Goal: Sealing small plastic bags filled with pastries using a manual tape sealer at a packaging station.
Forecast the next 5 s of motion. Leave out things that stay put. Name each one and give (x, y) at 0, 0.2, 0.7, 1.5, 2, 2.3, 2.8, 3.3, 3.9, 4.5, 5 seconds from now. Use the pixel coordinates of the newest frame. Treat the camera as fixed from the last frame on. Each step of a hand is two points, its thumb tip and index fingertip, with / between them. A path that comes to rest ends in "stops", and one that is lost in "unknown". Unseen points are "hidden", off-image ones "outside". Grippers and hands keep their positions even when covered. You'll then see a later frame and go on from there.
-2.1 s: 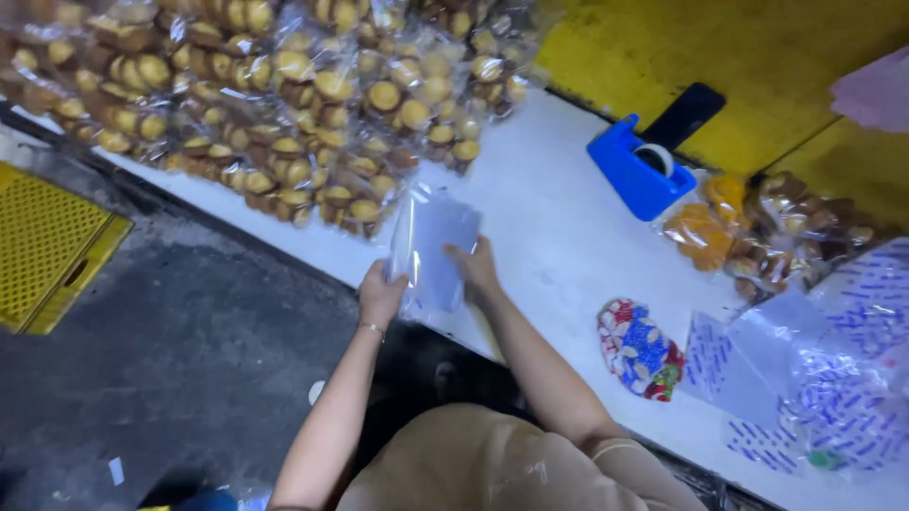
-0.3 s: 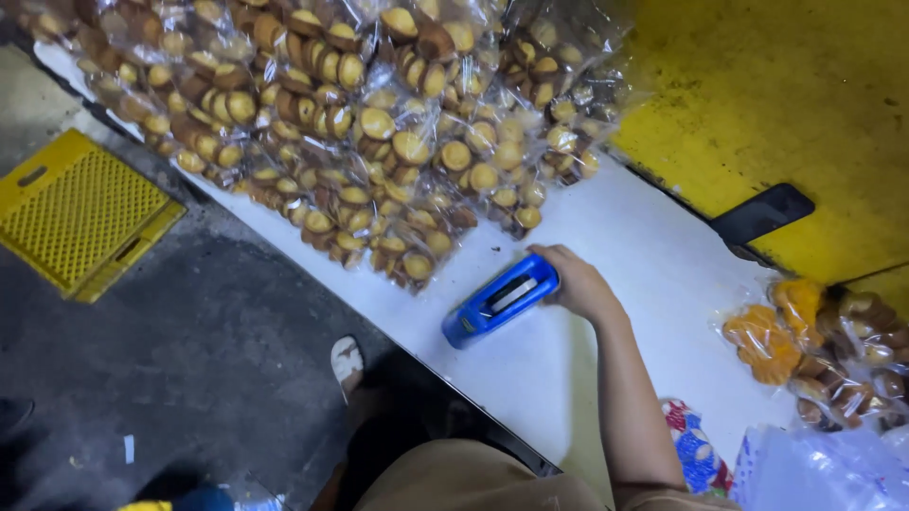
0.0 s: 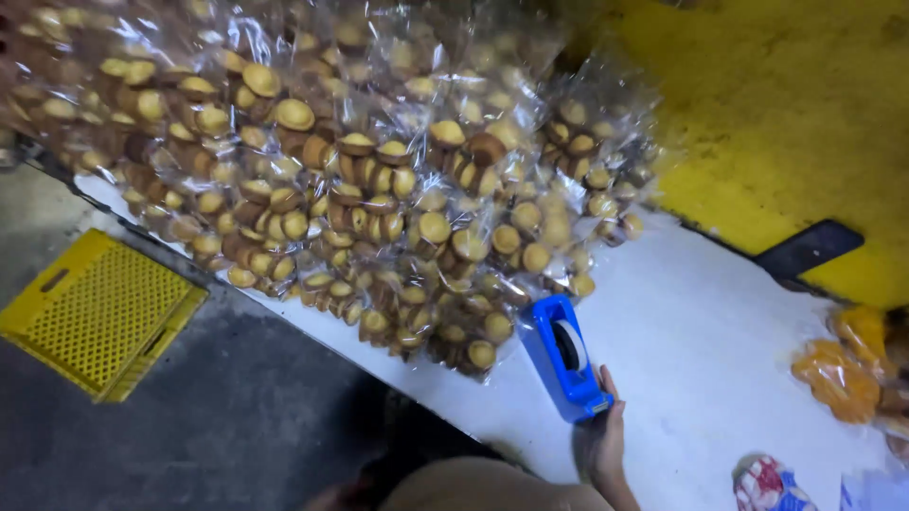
blue tape dispenser: (565, 358) (551, 336) (549, 327) stops
small bag of pastries: (452, 238) (452, 238) (477, 241) (544, 495) (543, 457) (543, 434) (526, 440) (473, 466) (463, 432) (472, 437) (550, 493)
left hand: outside/(346, 498) (339, 305)/(343, 297) (458, 214)/(462, 216) (548, 483)/(543, 477) (533, 461)/(539, 441) (539, 438)/(541, 431) (517, 419)/(506, 406) (462, 447)/(458, 434) (457, 410)/(454, 394) (454, 404)/(461, 387) (541, 448)/(538, 428)
right hand: (623, 402)/(604, 371) (591, 387)/(597, 365) (579, 416)/(592, 388) (543, 477)/(543, 476) (560, 458)/(556, 449) (554, 434)/(545, 429) (611, 499)/(617, 458) unknown

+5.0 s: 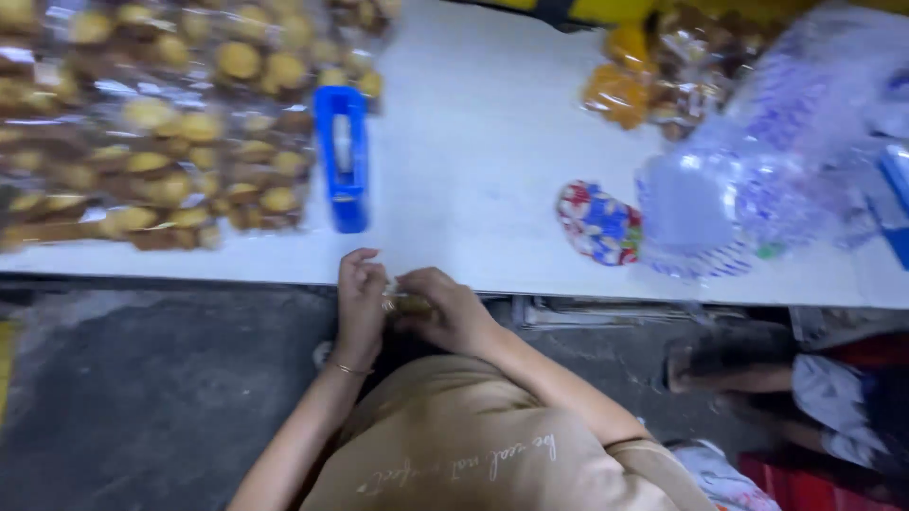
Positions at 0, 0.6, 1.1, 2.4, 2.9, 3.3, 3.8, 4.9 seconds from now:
floral cloth pad: (599, 223) (516, 272) (393, 337) outside (425, 287) (388, 343) (442, 297) (510, 269)
small bag of pastries: (405, 304) (572, 105) stops
left hand: (385, 273)/(379, 258) (502, 230)/(486, 214) (338, 330)/(330, 300) outside (351, 319)/(336, 297) (449, 321)/(411, 300) (415, 314)/(399, 302) (473, 272)/(447, 256)
right hand: (413, 312)/(402, 291) (527, 240)/(518, 228) (507, 339)/(467, 317) outside (361, 244)/(357, 294) (388, 270)/(374, 281) (439, 260)/(415, 236) (477, 253)/(445, 241)

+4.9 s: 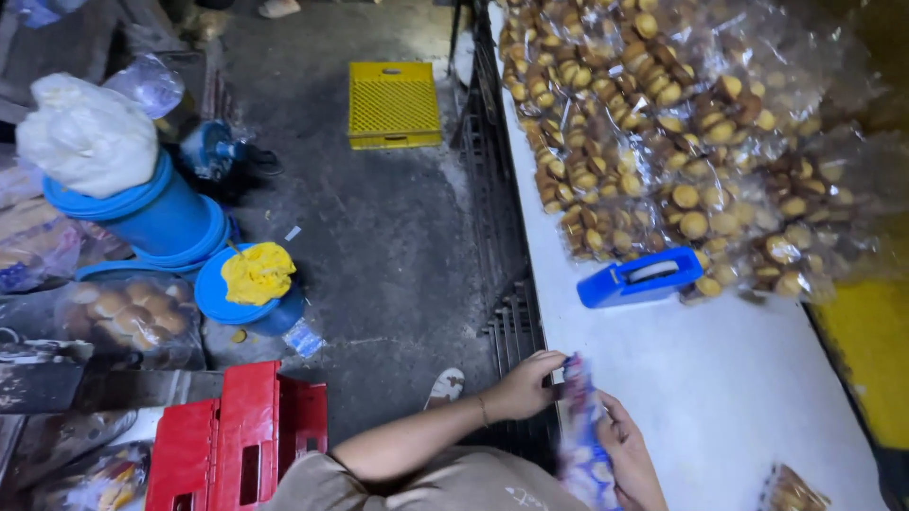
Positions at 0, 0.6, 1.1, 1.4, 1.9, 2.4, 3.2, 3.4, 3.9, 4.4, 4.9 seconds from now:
floral cloth pad: (582, 437) outside outside outside outside stops
left hand: (572, 392)/(578, 367) (482, 381)/(496, 371) (436, 299)/(442, 269) (297, 303)/(297, 298) (413, 149)/(424, 145) (433, 109)/(440, 105) (574, 201)/(574, 221) (619, 239)/(611, 257) (634, 257)/(626, 276) (529, 289)/(524, 273) (450, 253)/(443, 242)
right hand: (587, 401)/(587, 371) (696, 503)/(718, 487) (494, 285)/(469, 272) (467, 310)/(475, 291) (449, 148)/(473, 154) (450, 136)/(470, 135) (577, 228)/(570, 225) (616, 260)/(607, 254) (631, 280)/(616, 279) (527, 288)/(519, 291) (451, 245)/(449, 247)

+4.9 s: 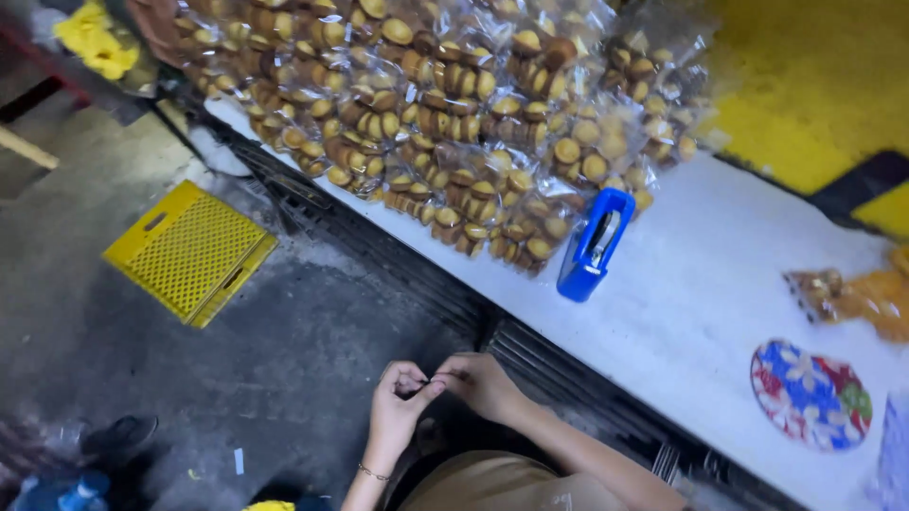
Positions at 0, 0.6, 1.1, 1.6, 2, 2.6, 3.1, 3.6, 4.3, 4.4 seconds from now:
small bag of pastries: hidden (466, 213) (466, 213) (466, 213) (470, 211) (465, 269) (498, 308) (572, 333) stops
left hand: (441, 385)/(426, 384) (484, 388)/(471, 380) (564, 357)/(556, 340) (426, 407)/(432, 394) (437, 206)/(438, 186) (492, 221)/(489, 221) (497, 290)/(503, 299) (579, 333)/(575, 327) (561, 306)/(560, 302) (564, 305)/(566, 297)
right hand: (437, 381)/(438, 384) (484, 379)/(479, 383) (564, 341)/(562, 347) (530, 287)/(513, 295) (490, 209)/(519, 181) (477, 243)/(499, 224) (518, 291)/(524, 284) (591, 338)/(586, 330) (585, 303)/(592, 306) (590, 312)/(595, 314)

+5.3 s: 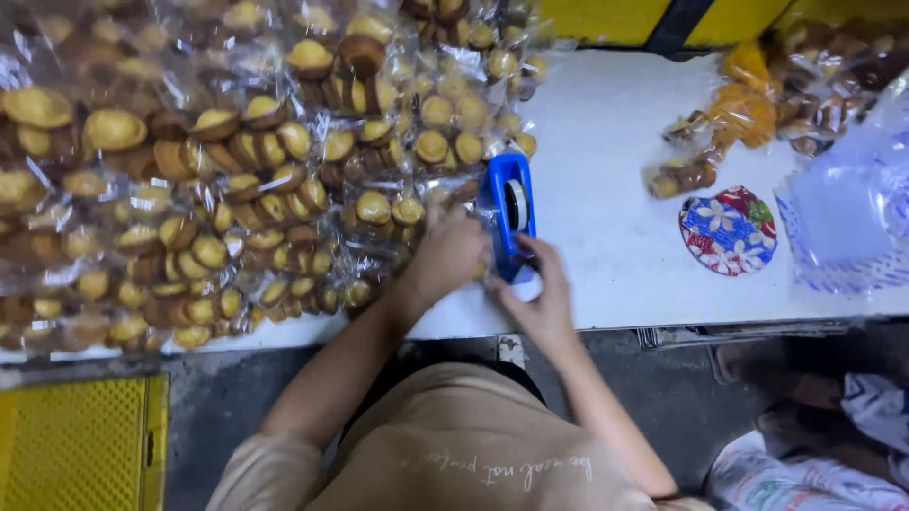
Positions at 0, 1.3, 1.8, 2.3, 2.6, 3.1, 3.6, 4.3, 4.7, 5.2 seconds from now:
small bag of pastries: (680, 173) (680, 173) (680, 173) (680, 173) (680, 173) (680, 173) (687, 148) (623, 270) (529, 316) (517, 361)
small bag of pastries: (457, 234) (534, 302) (533, 303) (534, 302) (551, 302) (611, 325) (789, 168) stops
left hand: (495, 250)/(482, 251) (543, 305)/(528, 291) (535, 291)/(525, 295) (518, 286)/(513, 278) (535, 291)/(537, 283) (589, 279)/(582, 270) (634, 239)/(629, 230) (599, 264)/(601, 262) (503, 300)/(497, 298) (514, 331)/(515, 332)
right hand: (495, 282)/(516, 239) (557, 304)/(543, 299) (540, 280)/(555, 275) (544, 276)/(545, 279) (550, 299)/(557, 290) (623, 336)/(625, 303) (693, 138)/(700, 142) (622, 282)/(618, 243) (553, 294)/(538, 291) (516, 339)/(516, 330)

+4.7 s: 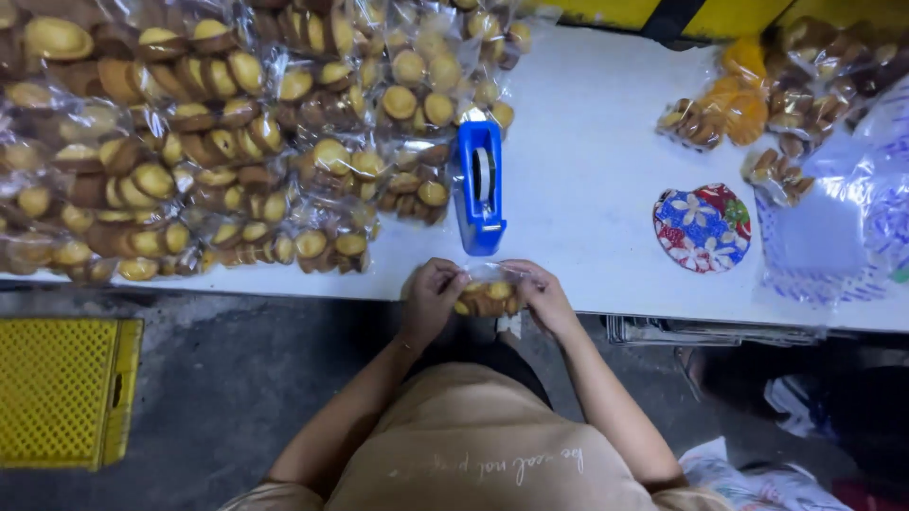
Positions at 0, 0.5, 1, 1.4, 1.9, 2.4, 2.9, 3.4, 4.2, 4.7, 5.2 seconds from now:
small bag of pastries: (487, 294) (465, 335) (490, 312) (498, 287) (488, 282) (490, 288) (545, 284) (684, 162) stops
small bag of pastries: (332, 244) (332, 244) (332, 244) (332, 244) (332, 244) (332, 244) (332, 244) (389, 274) (515, 290) (506, 268) (498, 276)
left hand: (462, 274)/(457, 272) (465, 304)/(467, 306) (498, 296)/(493, 281) (497, 279)/(488, 283) (474, 266)/(460, 256) (467, 277)/(466, 273) (432, 258)/(433, 243) (399, 250)/(393, 241) (518, 281)/(511, 269) (509, 270)/(498, 254) (483, 265)/(468, 260)
right hand: (513, 273)/(500, 270) (464, 312)/(466, 303) (497, 302)/(501, 278) (507, 272)/(512, 283) (479, 233)/(486, 231) (487, 280)/(493, 262) (538, 311)/(544, 289) (393, 264)/(394, 264) (521, 260)/(514, 253) (517, 264)/(508, 255) (495, 225)/(495, 215)

